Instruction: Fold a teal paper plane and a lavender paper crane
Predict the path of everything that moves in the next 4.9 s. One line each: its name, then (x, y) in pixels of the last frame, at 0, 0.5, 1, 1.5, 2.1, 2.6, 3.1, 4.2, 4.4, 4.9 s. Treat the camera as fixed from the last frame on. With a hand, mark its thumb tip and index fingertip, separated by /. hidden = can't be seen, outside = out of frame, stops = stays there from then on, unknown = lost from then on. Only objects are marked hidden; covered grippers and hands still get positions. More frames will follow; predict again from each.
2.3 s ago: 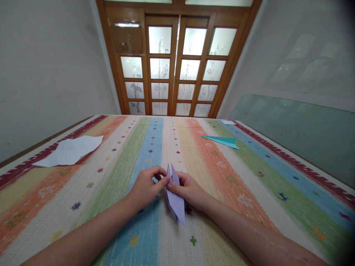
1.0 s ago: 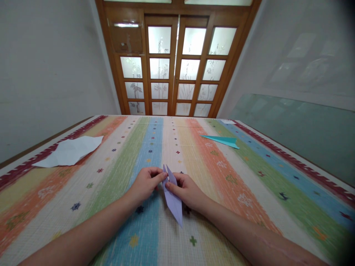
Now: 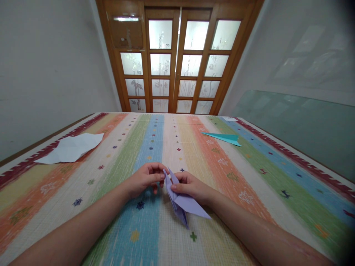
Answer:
lavender paper crane: (180, 197) (181, 197) (183, 197) (183, 198) (180, 196) (178, 190) (174, 185) (176, 183) (175, 186) (176, 191)
left hand: (167, 177)/(167, 175) (166, 175)/(168, 176) (168, 177)/(171, 178) (167, 179)/(169, 180) (171, 174)/(169, 179) (162, 162)/(165, 169) (163, 163)/(162, 168) (165, 168)/(166, 165) (162, 164)/(162, 158) (162, 165)/(163, 159)
right hand: (171, 189)/(169, 189) (169, 179)/(172, 184) (170, 177)/(168, 179) (170, 176)/(170, 180) (171, 173)/(172, 178) (170, 173)/(172, 178) (168, 178)/(166, 177) (171, 174)/(172, 175) (170, 177)/(170, 179) (170, 182)/(170, 183)

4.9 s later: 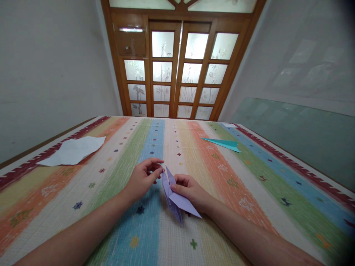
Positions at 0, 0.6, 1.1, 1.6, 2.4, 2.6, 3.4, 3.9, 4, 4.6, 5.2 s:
lavender paper crane: (176, 196) (177, 208) (174, 208) (178, 206) (182, 209) (183, 210) (175, 212) (180, 213) stops
left hand: (163, 170)/(164, 164) (169, 177)/(168, 173) (169, 177)/(165, 175) (169, 176)/(170, 171) (169, 181)/(170, 180) (168, 184)/(170, 184) (164, 182)/(167, 185) (163, 183)/(167, 186) (163, 182)/(167, 186) (163, 183)/(167, 186) (171, 180)/(171, 184)
right hand: (171, 187)/(171, 188) (170, 181)/(172, 188) (168, 185)/(175, 192) (172, 179)/(174, 187) (171, 184)/(175, 191) (170, 185)/(176, 193) (165, 189)/(171, 195) (163, 194)/(168, 198) (165, 192)/(169, 198) (167, 187)/(174, 195) (168, 185)/(179, 194)

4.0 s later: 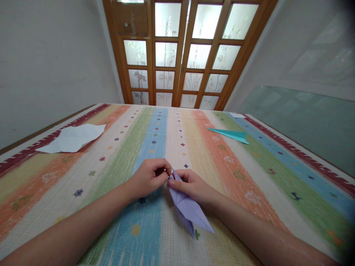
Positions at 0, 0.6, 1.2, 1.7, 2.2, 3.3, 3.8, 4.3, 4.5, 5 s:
left hand: (166, 173)/(171, 177) (166, 174)/(170, 177) (175, 171)/(175, 175) (175, 171)/(173, 176) (175, 180)/(170, 181) (173, 180)/(175, 180) (174, 178)/(173, 181) (173, 178)/(173, 178) (173, 180)/(173, 179) (172, 176)/(172, 177)
right hand: (169, 184)/(172, 189) (170, 179)/(178, 187) (172, 176)/(183, 186) (171, 177)/(182, 187) (169, 183)/(181, 191) (173, 186)/(183, 192) (173, 187)/(183, 192) (173, 185)/(182, 191) (172, 186)/(183, 191) (172, 181)/(178, 186)

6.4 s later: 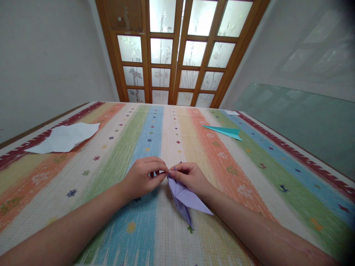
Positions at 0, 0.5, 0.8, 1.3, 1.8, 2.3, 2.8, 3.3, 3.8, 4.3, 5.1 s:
lavender paper crane: (184, 198) (184, 199) (183, 198) (182, 198) (178, 188) (172, 173) (172, 178) (173, 164) (174, 168) (174, 183) (179, 189)
left hand: (165, 173)/(170, 175) (164, 175)/(168, 176) (171, 173)/(171, 171) (168, 170)/(168, 172) (173, 172)/(172, 174) (164, 158)/(163, 163) (168, 164)/(168, 165) (161, 155)/(166, 158) (172, 171)/(168, 177) (165, 160)/(168, 157) (166, 168)/(165, 168)
right hand: (169, 173)/(167, 175) (169, 172)/(171, 176) (171, 170)/(174, 175) (169, 170)/(172, 176) (172, 163)/(173, 170) (174, 160)/(168, 163) (173, 167)/(163, 174) (174, 169)/(169, 159) (172, 168)/(173, 165) (172, 179)/(164, 175) (169, 174)/(167, 177)

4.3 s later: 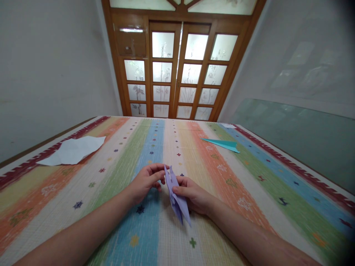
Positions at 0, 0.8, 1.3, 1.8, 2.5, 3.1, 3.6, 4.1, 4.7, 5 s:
lavender paper crane: (176, 194) (180, 200) (181, 202) (182, 208) (183, 209) (179, 206) (179, 196) stops
left hand: (167, 172)/(169, 169) (168, 180)/(167, 180) (169, 179)/(169, 181) (171, 181)/(169, 183) (172, 183)/(168, 186) (170, 180)/(166, 184) (167, 174)/(163, 179) (172, 187)/(167, 190) (162, 168)/(158, 173) (169, 175)/(169, 172)
right hand: (173, 190)/(166, 186) (170, 185)/(169, 189) (170, 185)/(171, 189) (169, 185)/(173, 189) (167, 188)/(173, 192) (168, 201)/(172, 201) (168, 198)/(165, 187) (168, 196)/(171, 184) (169, 200)/(169, 184) (171, 183)/(170, 184)

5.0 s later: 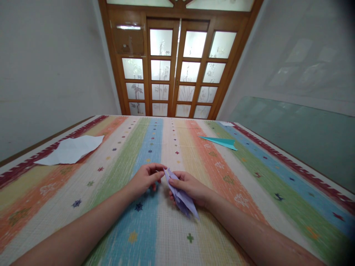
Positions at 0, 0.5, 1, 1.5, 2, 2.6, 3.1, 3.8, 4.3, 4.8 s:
lavender paper crane: (180, 193) (181, 195) (180, 197) (181, 197) (181, 197) (180, 198) (173, 184) (171, 177) (171, 173) (167, 171)
left hand: (166, 173)/(167, 170) (168, 177)/(167, 176) (166, 179)/(168, 180) (165, 181)/(169, 180) (164, 182)/(168, 181) (168, 176)/(167, 179) (159, 163)/(161, 167) (155, 159)/(159, 160) (172, 180)/(172, 185) (160, 172)/(158, 174)
right hand: (169, 180)/(168, 181) (170, 180)/(169, 185) (169, 179)/(171, 182) (169, 179)/(170, 181) (171, 178)/(172, 180) (169, 177)/(170, 180) (168, 178)/(169, 181) (171, 174)/(168, 178) (173, 175)/(169, 168) (175, 170)/(170, 170)

